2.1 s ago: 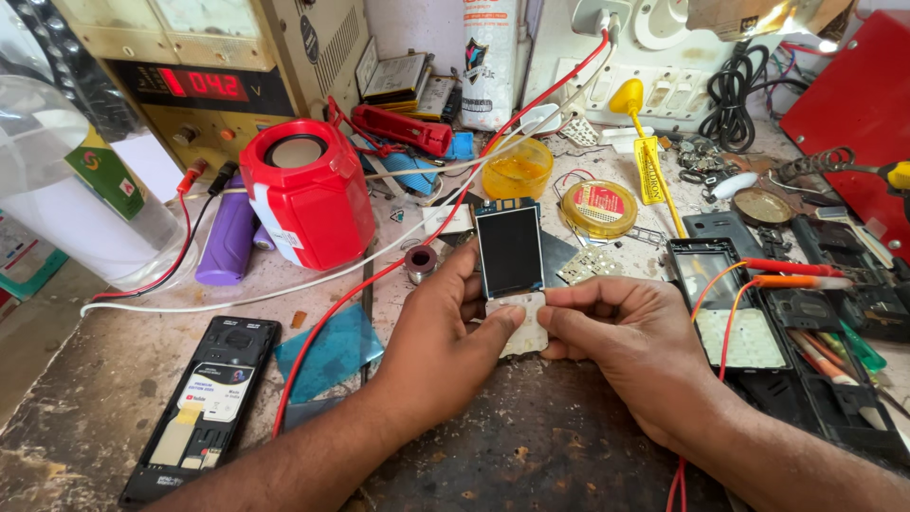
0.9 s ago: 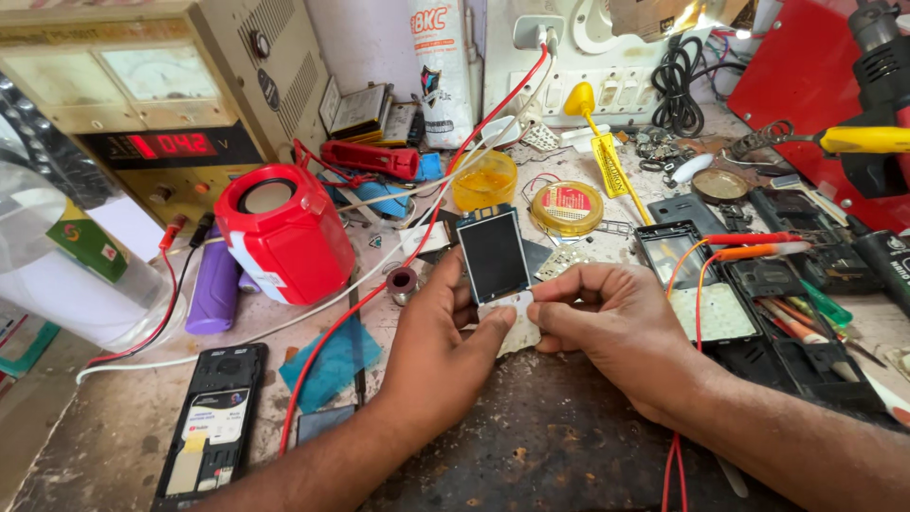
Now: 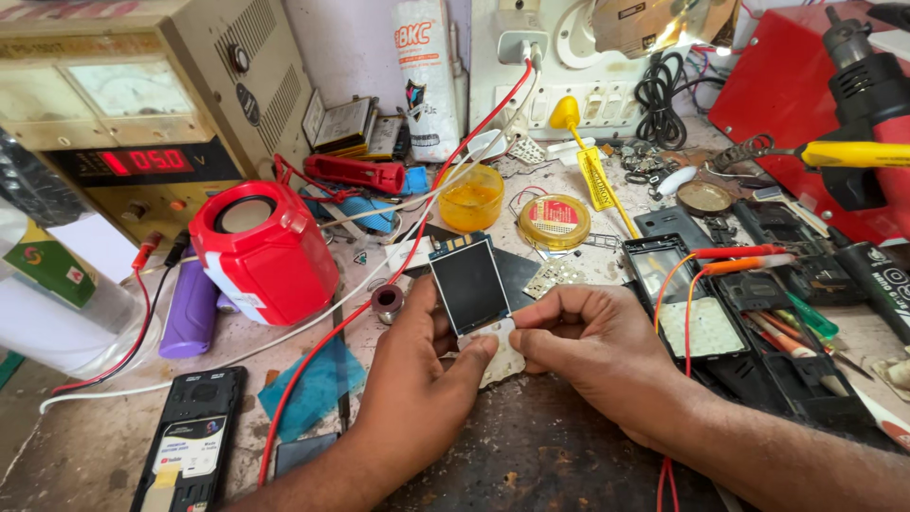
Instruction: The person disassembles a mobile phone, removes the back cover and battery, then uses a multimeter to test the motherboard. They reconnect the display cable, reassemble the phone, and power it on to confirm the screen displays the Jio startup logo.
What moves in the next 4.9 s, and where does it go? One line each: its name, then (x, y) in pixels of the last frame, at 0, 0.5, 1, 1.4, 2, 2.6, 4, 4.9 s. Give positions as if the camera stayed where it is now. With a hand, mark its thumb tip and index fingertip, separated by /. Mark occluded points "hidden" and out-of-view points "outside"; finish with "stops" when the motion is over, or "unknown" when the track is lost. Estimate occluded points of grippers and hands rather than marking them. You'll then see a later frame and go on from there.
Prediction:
right hand: (518, 337)/(516, 332) (530, 340)/(521, 329) (526, 355)/(522, 226) (525, 352)/(510, 232) (523, 353)/(509, 232) (524, 357)/(513, 230) (519, 353)/(496, 295) (516, 353)/(490, 293)

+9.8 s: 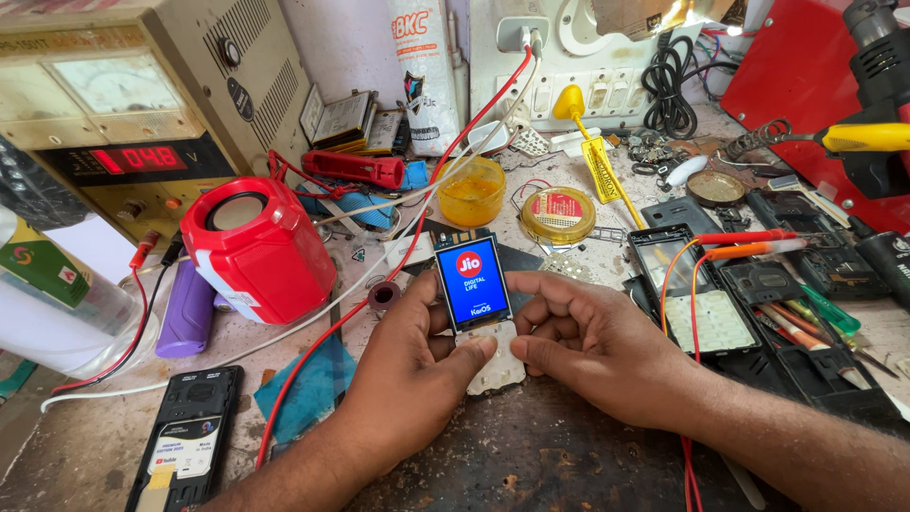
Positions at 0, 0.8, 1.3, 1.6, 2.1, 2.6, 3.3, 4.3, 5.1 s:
phone motherboard with screen and white keypad: (478, 310) (478, 310) (477, 309) (477, 309) (479, 304) (494, 305) (506, 300) (545, 357) (545, 357)
black phone battery: hidden hidden hidden hidden hidden hidden (479, 312) (445, 306) (439, 350)
black plastic phone housing frame: (799, 336) (799, 336) (799, 336) (799, 336) (799, 336) (799, 336) (799, 336) (799, 336) (807, 305)
left hand: (489, 344)/(481, 274) (489, 346)/(481, 275) (489, 345)/(481, 274) (489, 344)/(481, 273) (490, 340)/(481, 270) (479, 316)/(494, 288) (492, 326)/(476, 257) (446, 295)/(442, 260) (465, 337)/(450, 314)
right hand: (518, 349)/(494, 288) (518, 350)/(494, 289) (519, 348)/(495, 288) (520, 348)/(498, 288) (497, 424)/(513, 246) (501, 414)/(517, 234) (497, 379)/(514, 247) (729, 408)/(784, 317) (801, 387)/(836, 340)

